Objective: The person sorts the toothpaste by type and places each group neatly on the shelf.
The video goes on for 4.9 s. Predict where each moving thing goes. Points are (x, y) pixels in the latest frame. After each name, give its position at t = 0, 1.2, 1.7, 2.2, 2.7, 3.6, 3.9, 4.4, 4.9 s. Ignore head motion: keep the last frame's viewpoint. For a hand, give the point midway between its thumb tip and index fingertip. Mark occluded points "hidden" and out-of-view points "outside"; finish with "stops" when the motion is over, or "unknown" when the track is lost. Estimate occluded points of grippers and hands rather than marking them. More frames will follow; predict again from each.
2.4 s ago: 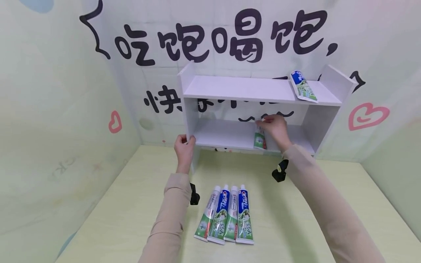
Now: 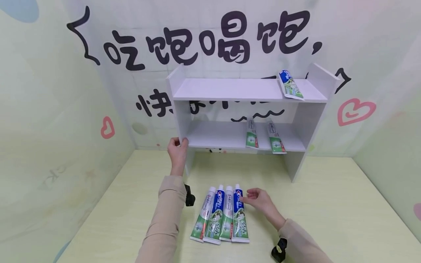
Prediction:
blue and green Crest toothpaste tube: (239, 215) (240, 215) (240, 215) (241, 213) (239, 210) (242, 200) (243, 196) (244, 191) (247, 182)
right hand: (237, 195) (230, 208) (231, 208) (231, 207) (230, 203) (232, 192) (233, 188) (234, 182) (238, 173)

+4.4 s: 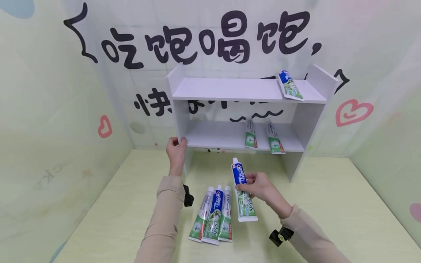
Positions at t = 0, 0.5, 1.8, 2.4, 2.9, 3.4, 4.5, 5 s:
blue and green Crest toothpaste tube: (243, 191) (246, 182) (249, 152) (252, 142) (255, 127) (254, 106) (248, 89) (248, 89)
right hand: (233, 182) (237, 173) (241, 144) (243, 133) (245, 118) (246, 99) (241, 84) (243, 83)

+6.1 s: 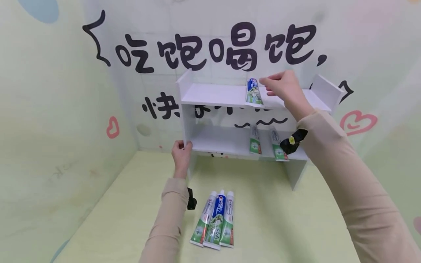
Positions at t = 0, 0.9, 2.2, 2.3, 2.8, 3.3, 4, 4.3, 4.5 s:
right hand: (256, 81) (260, 98) (244, 156) (242, 160) (229, 180) (227, 191) (221, 207) stops

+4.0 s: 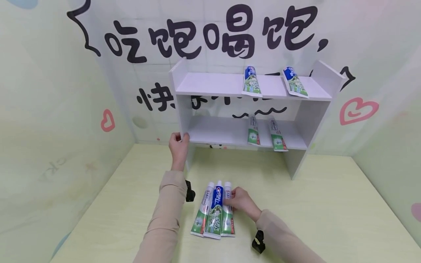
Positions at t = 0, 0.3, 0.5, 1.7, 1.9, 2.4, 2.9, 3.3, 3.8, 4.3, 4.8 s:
white and green toothpaste tube: (228, 210) (228, 210) (228, 210) (233, 183) (231, 178) (230, 161) (232, 148) (230, 138) (229, 130) stops
right hand: (219, 200) (219, 202) (219, 201) (224, 171) (224, 167) (223, 151) (226, 137) (224, 126) (223, 120) (225, 121) (226, 123)

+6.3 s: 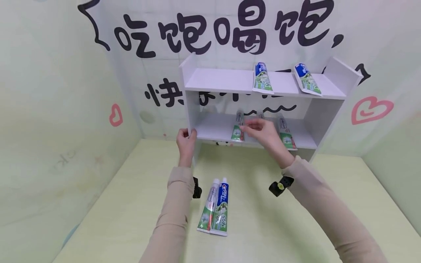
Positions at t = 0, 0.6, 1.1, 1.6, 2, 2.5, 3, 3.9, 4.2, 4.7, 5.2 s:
blue and green Crest toothpaste tube: (222, 207) (222, 207) (222, 207) (222, 207) (222, 208) (222, 209) (222, 210) (231, 186) (233, 180) (231, 169) (227, 152)
right hand: (236, 126) (232, 158) (225, 177) (220, 191) (217, 196) (216, 199) (217, 199) (223, 173) (224, 167) (221, 155) (219, 137)

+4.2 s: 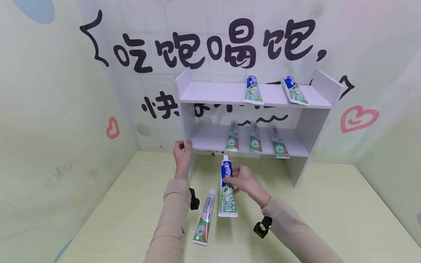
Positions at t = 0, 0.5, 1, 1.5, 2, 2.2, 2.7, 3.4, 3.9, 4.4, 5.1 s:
blue and green Crest toothpaste tube: (228, 187) (226, 175) (221, 159) (217, 146) (212, 127) (212, 118) (210, 102) (211, 89) stops
right hand: (220, 175) (216, 163) (213, 146) (209, 133) (206, 114) (206, 107) (206, 91) (208, 78) (206, 79) (207, 81) (210, 70)

